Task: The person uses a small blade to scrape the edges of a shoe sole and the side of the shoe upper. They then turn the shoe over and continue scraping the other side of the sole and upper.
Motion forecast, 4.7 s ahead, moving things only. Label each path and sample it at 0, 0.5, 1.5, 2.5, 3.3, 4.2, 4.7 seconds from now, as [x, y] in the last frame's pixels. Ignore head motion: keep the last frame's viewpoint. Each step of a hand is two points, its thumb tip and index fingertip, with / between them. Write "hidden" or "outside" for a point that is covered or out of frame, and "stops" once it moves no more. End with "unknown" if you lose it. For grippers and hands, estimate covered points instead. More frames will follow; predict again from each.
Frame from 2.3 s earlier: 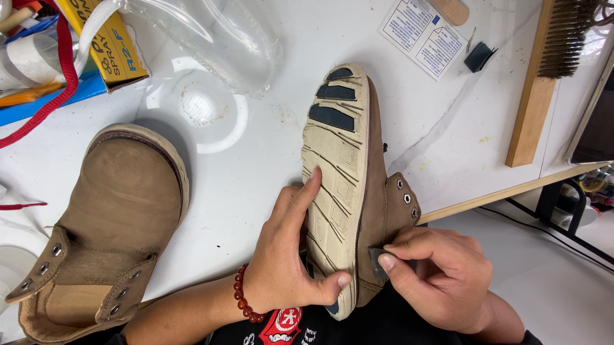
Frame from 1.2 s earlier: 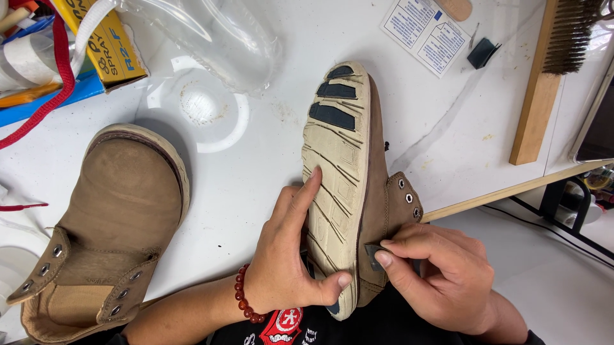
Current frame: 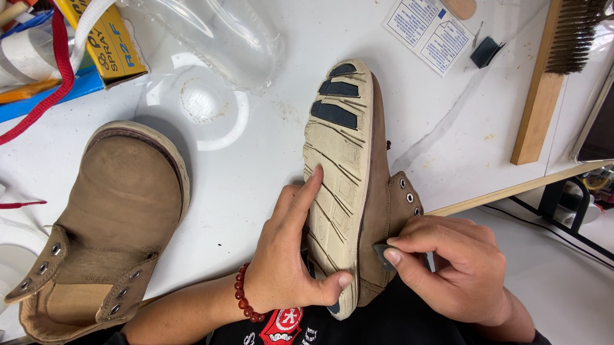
brown suede boot with cream sole: [350, 188] [350, 188] [351, 189] [352, 189] [339, 211] [324, 186] [326, 177]
small dark scraping blade: [382, 254] [381, 259] [377, 261] [403, 251] [386, 256] [357, 209] [341, 215]
left hand: [349, 273]/[312, 169] [348, 275]/[313, 170] [348, 277]/[314, 171] [350, 275]/[314, 171] [307, 271]/[313, 189] [297, 246]/[295, 158] [293, 241]/[297, 151]
right hand: [389, 248]/[398, 245] [388, 251]/[396, 251] [382, 253]/[392, 253] [405, 258]/[407, 240] [383, 262]/[379, 238] [359, 207]/[362, 191] [345, 209]/[354, 206]

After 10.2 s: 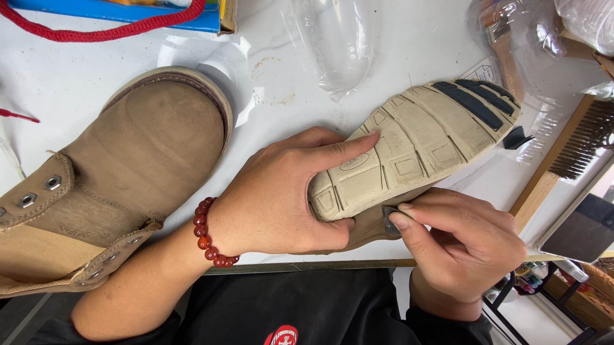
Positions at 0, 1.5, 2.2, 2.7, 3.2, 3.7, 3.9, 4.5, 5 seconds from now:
right hand: [397, 208]/[413, 202] [385, 213]/[403, 209] [394, 206]/[411, 204] [385, 213]/[403, 210] [398, 210]/[415, 205] [389, 207]/[405, 204] stops

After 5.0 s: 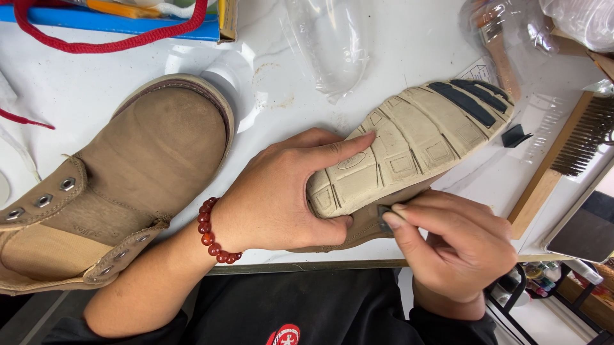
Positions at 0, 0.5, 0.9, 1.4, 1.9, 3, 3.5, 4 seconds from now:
brown suede boot with cream sole: [396, 160] [388, 157] [404, 144] [389, 145] [397, 163] [372, 150] stops
small dark scraping blade: [384, 217] [526, 194] [510, 246] [401, 261] [487, 184] [385, 180] [385, 186] [383, 188]
left hand: [343, 229]/[373, 135] [344, 229]/[354, 128] [352, 238]/[357, 121] [350, 230]/[350, 119] [352, 242]/[356, 133] [362, 227]/[346, 119] [362, 226]/[347, 119] [360, 223]/[347, 117]
right hand: [390, 206]/[404, 204] [557, 192]/[534, 199] [527, 250]/[529, 230] [424, 254]/[435, 243] [486, 179]/[504, 184] [392, 176]/[404, 179] [392, 180]/[402, 186] [398, 176]/[404, 183]

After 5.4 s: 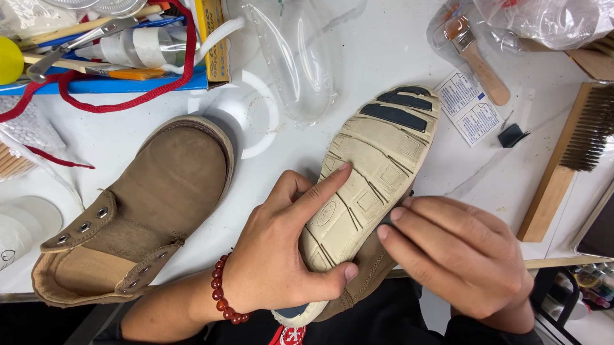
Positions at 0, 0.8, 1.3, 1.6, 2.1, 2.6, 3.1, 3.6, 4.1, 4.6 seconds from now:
brown suede boot with cream sole: [360, 203] [356, 214] [356, 220] [355, 223] [358, 236] [355, 240] [351, 241] [349, 240] stops
small dark scraping blade: [393, 215] [398, 211] [400, 219] [387, 233] [427, 203] [410, 224] [397, 232] [381, 247] [381, 242] [384, 240]
left hand: [345, 274]/[344, 169] [343, 277]/[347, 170] [343, 281]/[348, 172] [341, 281]/[348, 174] [340, 285]/[353, 182] [339, 286]/[355, 186] [341, 285]/[353, 185] [338, 285]/[353, 187] [338, 280]/[349, 186] [336, 280]/[350, 188]
right hand: [396, 245]/[385, 222] [382, 244]/[377, 232] [386, 246]/[380, 234] [385, 254]/[375, 239] [414, 213]/[418, 213] [403, 242]/[405, 230] [390, 259]/[381, 249] [384, 271]/[373, 257] [381, 274]/[372, 253] [384, 269]/[376, 251]

